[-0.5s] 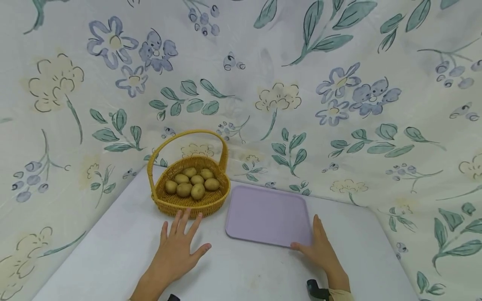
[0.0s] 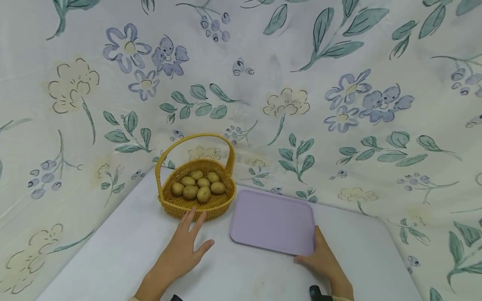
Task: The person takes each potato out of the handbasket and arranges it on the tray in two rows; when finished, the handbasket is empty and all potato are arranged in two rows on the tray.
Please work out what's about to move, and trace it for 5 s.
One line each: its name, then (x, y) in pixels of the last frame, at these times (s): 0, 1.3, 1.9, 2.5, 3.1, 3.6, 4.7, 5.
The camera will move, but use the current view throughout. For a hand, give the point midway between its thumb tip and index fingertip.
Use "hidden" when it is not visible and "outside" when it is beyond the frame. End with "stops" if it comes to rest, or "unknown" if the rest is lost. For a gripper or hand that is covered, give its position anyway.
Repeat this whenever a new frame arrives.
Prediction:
left hand: (204, 226) (198, 181) (200, 180) (203, 183) (203, 187) (205, 189) (206, 193) (206, 193)

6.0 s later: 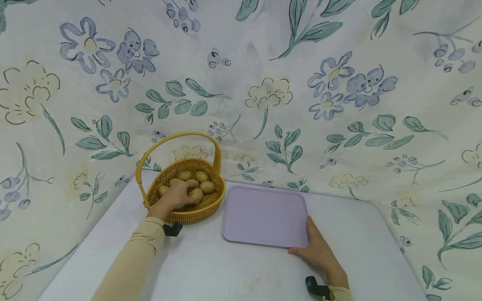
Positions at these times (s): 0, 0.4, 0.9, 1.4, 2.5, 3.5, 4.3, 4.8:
yellow-brown potato: (196, 195) (198, 192) (207, 185) (218, 184) (231, 184) (239, 185) (244, 186) (245, 188)
left hand: (193, 194) (195, 190) (204, 184) (215, 181) (229, 182) (237, 184) (242, 184) (242, 186)

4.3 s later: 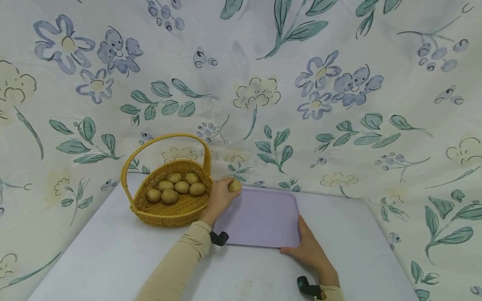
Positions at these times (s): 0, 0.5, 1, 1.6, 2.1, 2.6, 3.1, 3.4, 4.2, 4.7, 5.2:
left hand: (232, 185) (233, 187) (232, 189) (232, 193) (232, 193) (231, 192) (230, 192) (230, 191) (239, 188) (235, 186) (205, 181)

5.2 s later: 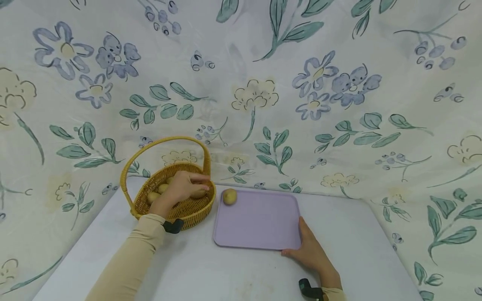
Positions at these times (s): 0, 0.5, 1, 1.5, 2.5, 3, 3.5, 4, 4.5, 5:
left hand: (205, 184) (196, 187) (195, 181) (194, 183) (196, 190) (197, 192) stops

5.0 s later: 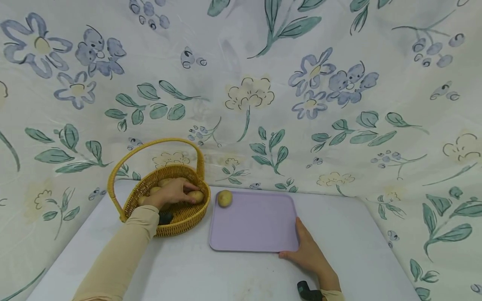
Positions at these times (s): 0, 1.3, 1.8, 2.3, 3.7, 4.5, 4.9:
yellow-brown potato: (195, 196) (192, 189) (192, 185) (194, 186) (209, 184) (226, 189) (234, 190)
left hand: (193, 196) (189, 188) (189, 185) (190, 185) (206, 183) (224, 187) (231, 189)

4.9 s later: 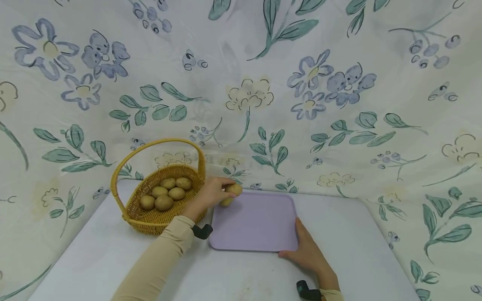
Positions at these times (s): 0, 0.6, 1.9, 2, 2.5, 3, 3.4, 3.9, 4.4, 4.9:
yellow-brown potato: (234, 190) (240, 192) (241, 195) stops
left hand: (231, 189) (238, 191) (240, 195) (240, 195) (240, 196) (240, 198) stops

